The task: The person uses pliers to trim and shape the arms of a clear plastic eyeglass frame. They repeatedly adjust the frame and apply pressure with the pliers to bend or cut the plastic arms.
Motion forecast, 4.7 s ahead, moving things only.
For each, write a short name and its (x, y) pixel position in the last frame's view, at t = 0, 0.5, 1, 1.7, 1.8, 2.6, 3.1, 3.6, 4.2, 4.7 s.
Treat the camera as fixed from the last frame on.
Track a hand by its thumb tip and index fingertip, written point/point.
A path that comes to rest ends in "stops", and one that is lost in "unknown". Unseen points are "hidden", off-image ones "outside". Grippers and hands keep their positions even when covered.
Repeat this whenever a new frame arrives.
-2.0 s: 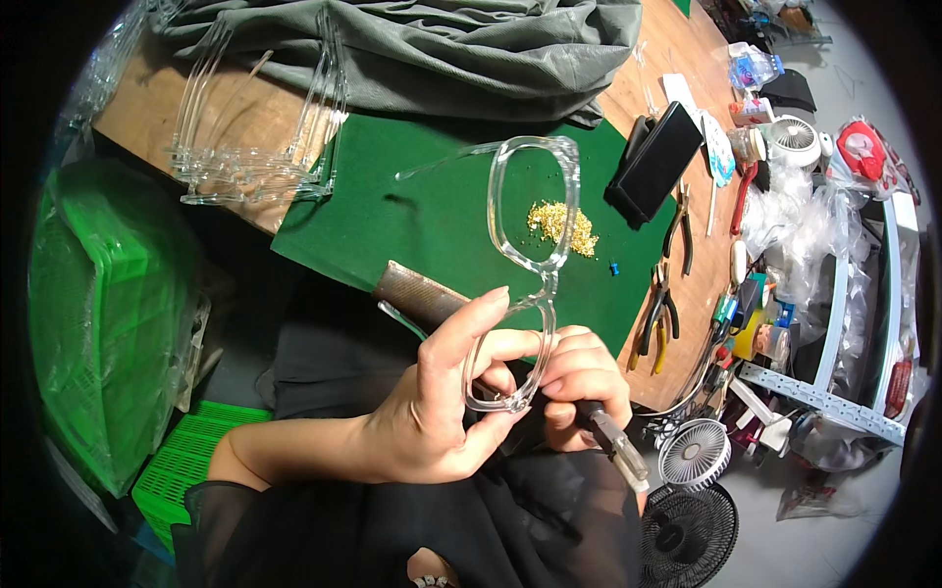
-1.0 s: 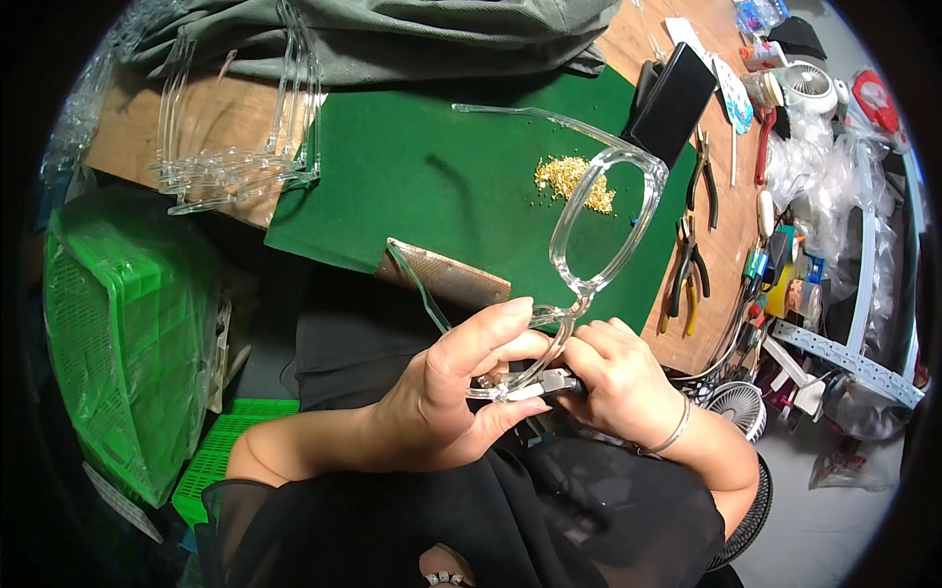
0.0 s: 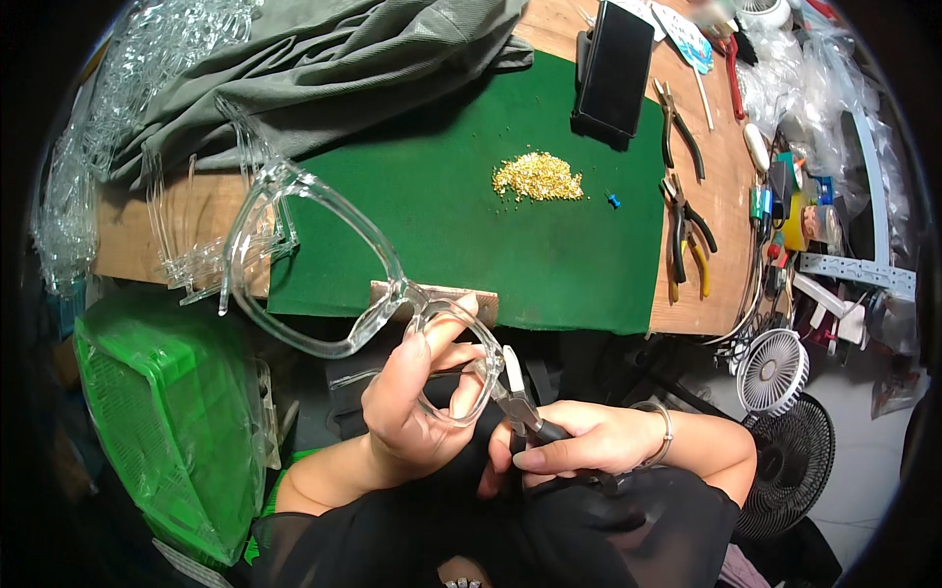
clear plastic eyeglass frame: (403, 294) (389, 303) (384, 282) (477, 252) (478, 252) (367, 195) (366, 197) (398, 205) (435, 239) (429, 230)
black-handled pliers with white padded jaw: (530, 419) (516, 424) (524, 416) (553, 383) (553, 381) (546, 249) (571, 245) (568, 275) (539, 371) (539, 363)
left hand: (484, 364)/(415, 323) (473, 369)/(398, 343) (468, 354)/(369, 313) (506, 387)/(427, 250) (508, 384)/(429, 247) (421, 408)/(322, 197) (383, 401)/(346, 198) (449, 384)/(326, 202) (471, 379)/(376, 231) (468, 387)/(363, 224)
right hand: (513, 459)/(502, 472) (488, 448)/(493, 480) (502, 458)/(482, 463) (535, 419)/(539, 403) (534, 418)/(544, 402) (527, 280)/(530, 259) (542, 275)/(544, 257) (540, 302)/(543, 284) (524, 406)/(533, 375) (524, 416)/(523, 372)

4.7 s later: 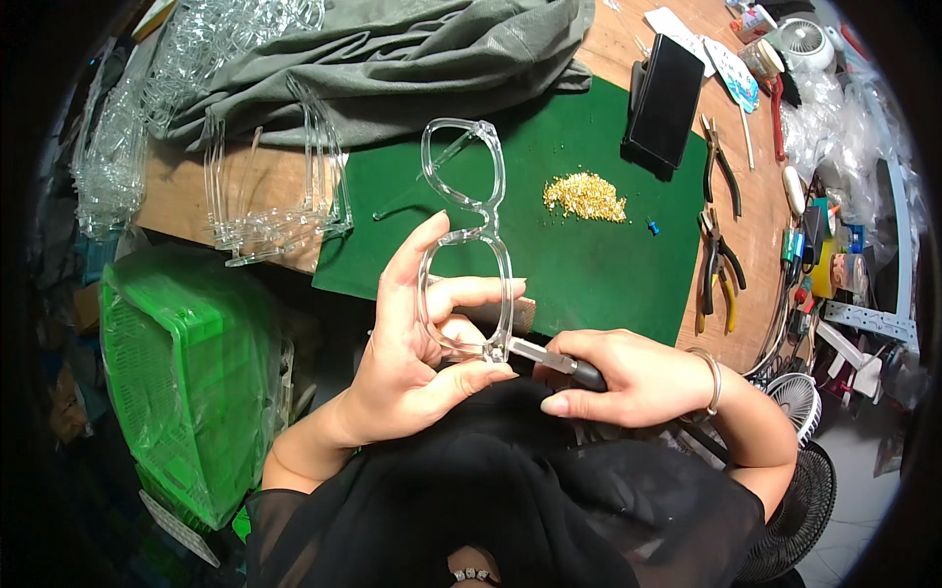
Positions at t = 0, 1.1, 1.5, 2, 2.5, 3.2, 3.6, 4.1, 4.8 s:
clear plastic eyeglass frame: (489, 225) (508, 319) (549, 361) (557, 377) (551, 375) (542, 381) (542, 386) (546, 380) (496, 364)
black-handled pliers with white padded jaw: (570, 367) (560, 212) (636, 374) (647, 391) (640, 367) (606, 410) (602, 409) (609, 403) (612, 341)
left hand: (503, 377)/(428, 210) (479, 388)/(498, 366) (535, 413)/(550, 335) (542, 437)/(560, 363) (533, 436)/(554, 362) (525, 428)/(548, 381) (528, 436)/(540, 390) (539, 434)/(551, 376) (493, 419)/(503, 343)
right hand: (548, 415)/(552, 376) (563, 228)/(574, 219) (559, 349)/(576, 345) (563, 378)/(580, 361) (555, 375)/(575, 353) (578, 441)/(577, 430) (574, 441)/(586, 429) (575, 427)/(598, 424) (591, 375)/(601, 335)

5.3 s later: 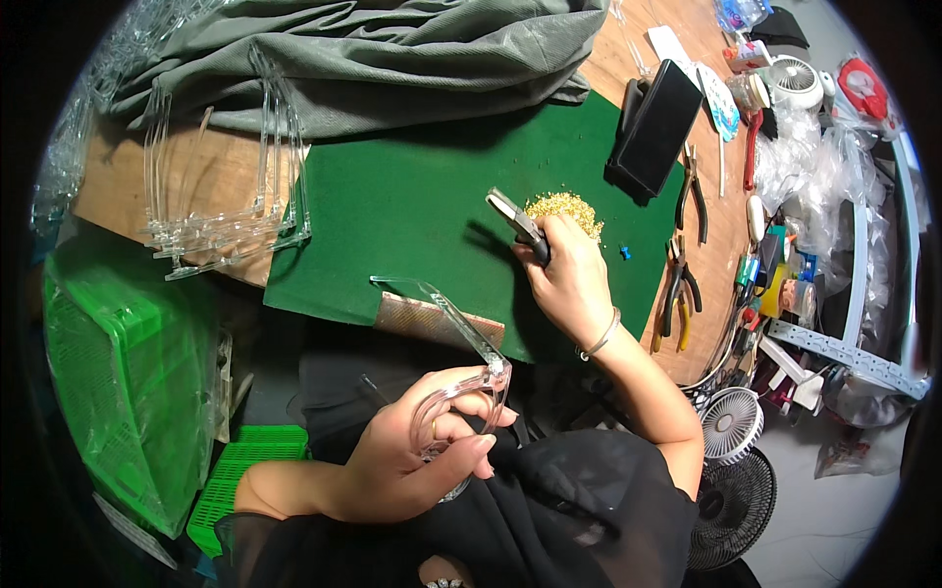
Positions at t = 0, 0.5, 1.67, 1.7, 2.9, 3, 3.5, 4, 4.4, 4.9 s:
clear plastic eyeglass frame: (486, 390) (517, 395) (541, 422) (539, 422) (541, 431) (541, 432) (522, 421) (519, 421) stops
black-handled pliers with white padded jaw: (528, 231) (629, 382) (637, 406) (633, 400) (624, 444) (624, 443) (598, 401) (574, 438) (565, 427) (571, 421)
left hand: (480, 449)/(490, 372) (515, 443)/(525, 375) (527, 475)/(542, 412) (528, 476)/(542, 412) (523, 480)/(543, 422) (522, 481)/(543, 420) (512, 475)/(526, 414) (508, 473)/(525, 425) (515, 462)/(523, 415) (505, 461)/(519, 414)
right hand: (522, 246)/(537, 232) (558, 360)/(567, 362) (559, 420)/(566, 397) (562, 417)/(567, 394) (545, 433)/(568, 418) (544, 432)/(567, 417) (562, 429)/(554, 413) (550, 471)/(547, 450) (537, 452)/(558, 449) (545, 435)/(545, 409)

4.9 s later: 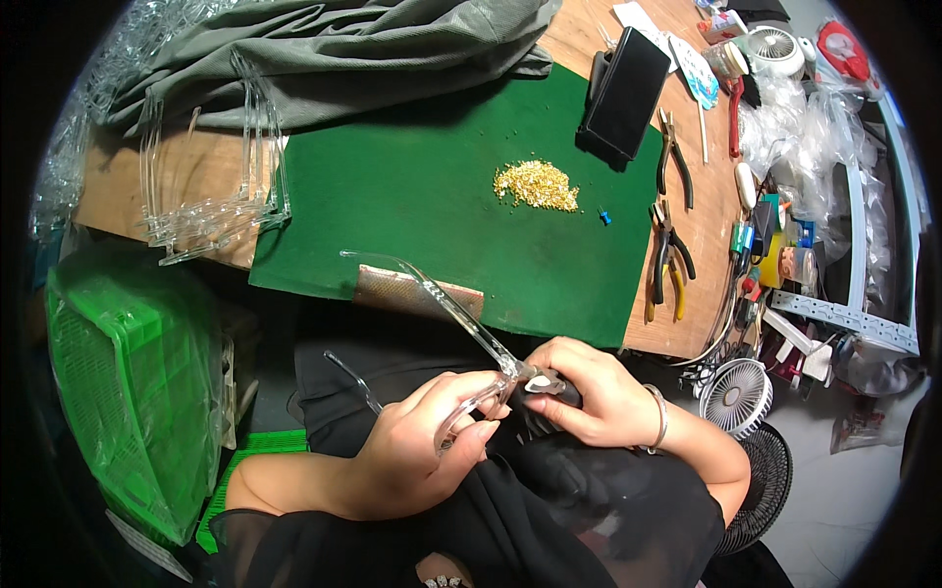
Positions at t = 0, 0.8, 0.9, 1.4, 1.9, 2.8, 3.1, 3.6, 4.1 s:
clear plastic eyeglass frame: (490, 391) (491, 401) (490, 402) (464, 380) (440, 445) (468, 405) (473, 400) (397, 383) (347, 449)
black-handled pliers with white padded jaw: (556, 388) (554, 381) (553, 382) (552, 348) (585, 302) (535, 379) (537, 377) (547, 326) (493, 288)
left hand: (485, 430)/(496, 379) (477, 429)/(495, 392) (477, 428)/(495, 392) (465, 433)/(477, 364) (455, 437)/(479, 347) (458, 424)/(484, 393) (442, 425)/(485, 394) (417, 433)/(423, 375) (365, 587)/(385, 425)
right hand: (530, 405)/(528, 377) (542, 388)/(533, 358) (538, 393)/(536, 365) (536, 389)/(540, 339) (559, 324)/(556, 286) (534, 378)/(526, 347) (530, 367)/(534, 348) (545, 340)/(548, 314) (501, 301)/(506, 286)

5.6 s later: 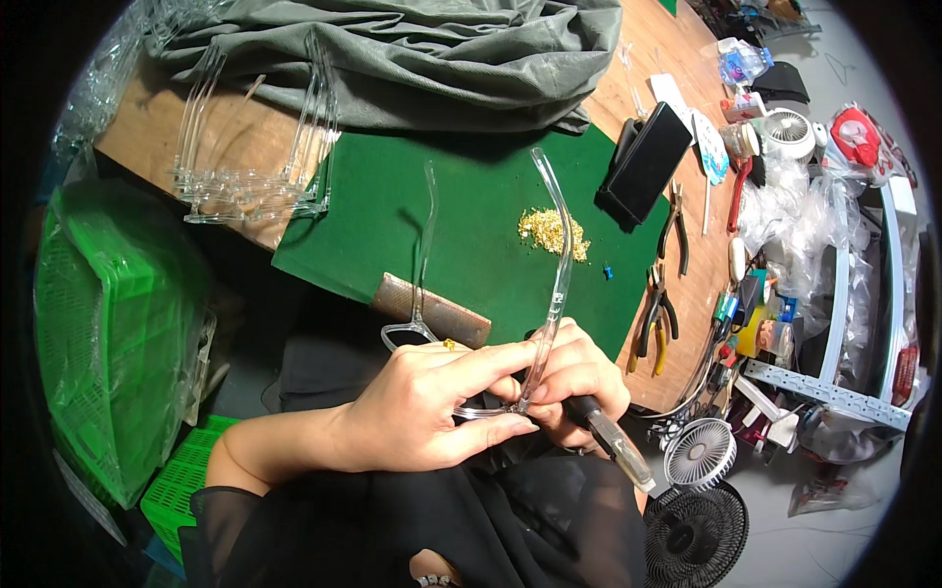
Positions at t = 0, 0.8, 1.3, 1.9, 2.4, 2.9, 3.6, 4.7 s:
black-handled pliers with white padded jaw: (598, 420) (592, 428) (584, 445) (580, 439) (585, 444) (587, 441) (588, 453) (581, 447)
right hand: (513, 405)/(532, 391) (511, 404)/(534, 397) (501, 410)/(527, 398) (500, 412)/(524, 400) (501, 409)/(528, 404) (498, 416)/(527, 402) (503, 414)/(528, 401) (496, 417)/(522, 402)

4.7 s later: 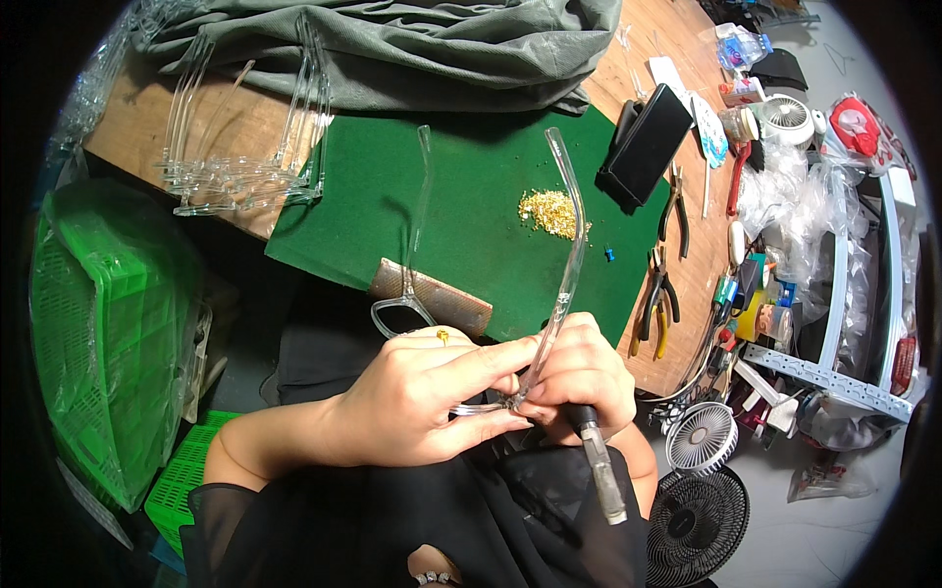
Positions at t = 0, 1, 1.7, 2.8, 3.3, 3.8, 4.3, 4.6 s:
clear plastic eyeglass frame: (493, 381) (498, 384) (497, 389) (497, 384) (497, 381) (498, 381) (479, 317) (450, 293)
black-handled pliers with white padded jaw: (590, 435) (582, 449) (602, 433) (604, 423) (592, 438) (600, 428) (562, 258) (613, 250)
left hand: (508, 419)/(534, 336) (509, 421)/(538, 342) (512, 427)/(537, 344) (513, 424)/(535, 338) (515, 421)/(538, 335) (516, 422)/(539, 335) (500, 384)/(508, 280) (491, 370)/(488, 259)
right hand: (502, 406)/(529, 390) (508, 408)/(532, 395) (516, 416)/(535, 396) (511, 409)/(536, 389) (509, 406)/(534, 392) (510, 410)/(538, 388) (555, 266)/(563, 251) (598, 263)/(611, 253)

